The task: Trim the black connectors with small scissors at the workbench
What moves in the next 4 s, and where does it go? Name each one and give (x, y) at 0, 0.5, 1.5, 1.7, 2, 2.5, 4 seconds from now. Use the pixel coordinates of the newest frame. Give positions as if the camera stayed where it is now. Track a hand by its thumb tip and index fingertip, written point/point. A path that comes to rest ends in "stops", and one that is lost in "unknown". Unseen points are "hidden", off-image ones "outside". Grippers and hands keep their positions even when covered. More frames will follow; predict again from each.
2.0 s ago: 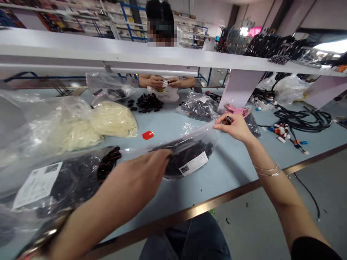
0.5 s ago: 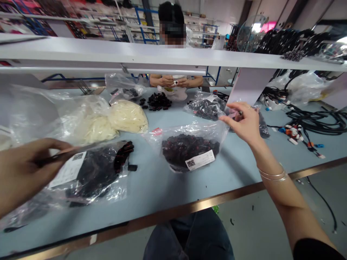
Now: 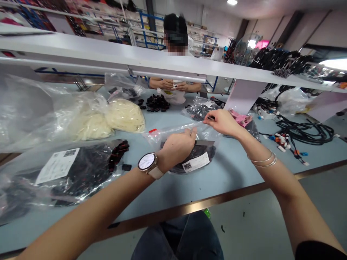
small clear bag of black connectors: (190, 150) (192, 152) (235, 157) (241, 158) (224, 154) (223, 151) (225, 148)
black-handled knife: hidden (198, 182) (235, 110) (231, 127) (204, 142) (155, 137) (149, 132)
small scissors: (211, 118) (211, 112) (244, 136) (252, 128) (230, 155) (241, 150) hidden
left hand: (193, 142)/(193, 134) (183, 176)/(185, 181) (240, 117)/(237, 128) (235, 128)/(239, 132) (211, 142)/(211, 146) (158, 144)/(159, 141) (226, 156)/(228, 149)
right hand: (204, 122)/(206, 123) (209, 113)/(209, 111) (236, 142)/(234, 138) (244, 132)/(244, 130) (226, 150)/(231, 143) (235, 146)/(235, 140) (239, 142)/(243, 137)

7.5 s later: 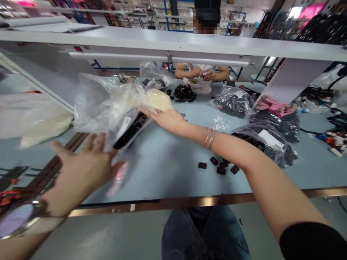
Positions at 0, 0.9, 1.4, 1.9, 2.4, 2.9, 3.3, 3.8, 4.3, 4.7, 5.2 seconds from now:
large labelled clear bag of black parts: (124, 137) (133, 143) stops
small scissors: hidden hidden (205, 138) (212, 138) (212, 135) (203, 150) (207, 149) (206, 145) stops
right hand: (159, 114)/(141, 108) (212, 160)/(211, 157) (199, 136)/(199, 133) (209, 138)/(210, 139) (206, 138)/(205, 139) (195, 141)/(196, 141) (198, 143)/(198, 143) (198, 146)/(198, 144) (197, 150)/(197, 143) (196, 151)/(196, 143) (195, 148)/(197, 143)

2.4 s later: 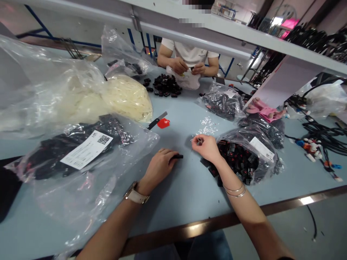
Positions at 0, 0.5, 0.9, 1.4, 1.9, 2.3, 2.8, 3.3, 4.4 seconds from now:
small scissors: (200, 142) (189, 160) (193, 159) (192, 154) (189, 155) (188, 155) (190, 153) (201, 144) (189, 151)
right hand: (193, 145)/(192, 146) (179, 150)/(181, 148) (182, 152)/(183, 151) (183, 155)/(182, 152) (182, 160)/(182, 150) (180, 160)/(180, 150) (179, 156)/(181, 149) (192, 143)/(192, 143) (182, 151)/(181, 155)

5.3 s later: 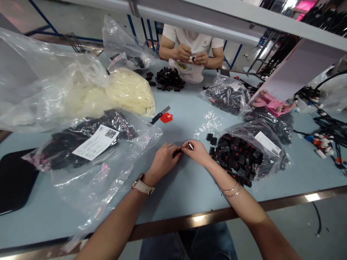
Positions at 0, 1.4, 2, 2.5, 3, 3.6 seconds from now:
small scissors: (190, 146) (196, 151) (195, 151) (196, 151) (195, 152) (193, 152)
right hand: (182, 149)/(182, 148) (190, 143)/(190, 150) (188, 144)/(188, 150) (189, 144)/(189, 150) (188, 146)/(188, 150) (184, 148)/(185, 153)

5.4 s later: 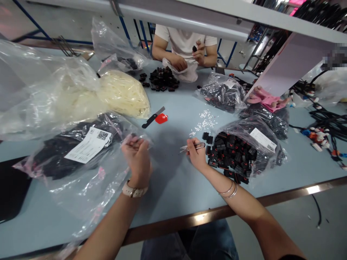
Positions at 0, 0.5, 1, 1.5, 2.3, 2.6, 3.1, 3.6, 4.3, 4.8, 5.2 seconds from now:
small scissors: (193, 147) (202, 139) (202, 142) (197, 147) (194, 144) (196, 142) (200, 136) (190, 138) (194, 150) stops
black connector: hidden hidden hidden hidden (188, 157) (186, 157) (185, 156) (185, 156) (178, 151) stops
left hand: (146, 141)/(136, 140) (175, 150)/(176, 150) (177, 152)/(180, 152) (178, 153)/(181, 153) (188, 164)/(190, 154) (186, 161)/(189, 155) (185, 160)/(189, 154) (187, 162)/(188, 154) (177, 154)/(182, 151) (177, 154)/(179, 153) (177, 155)/(179, 153)
right hand: (188, 140)/(188, 146) (198, 134)/(198, 133) (205, 140)/(200, 138) (196, 145)/(193, 143) (198, 142)/(193, 140) (199, 140)/(195, 138) (196, 137)/(195, 135) (192, 137)/(188, 138) (183, 151)/(192, 148) stops

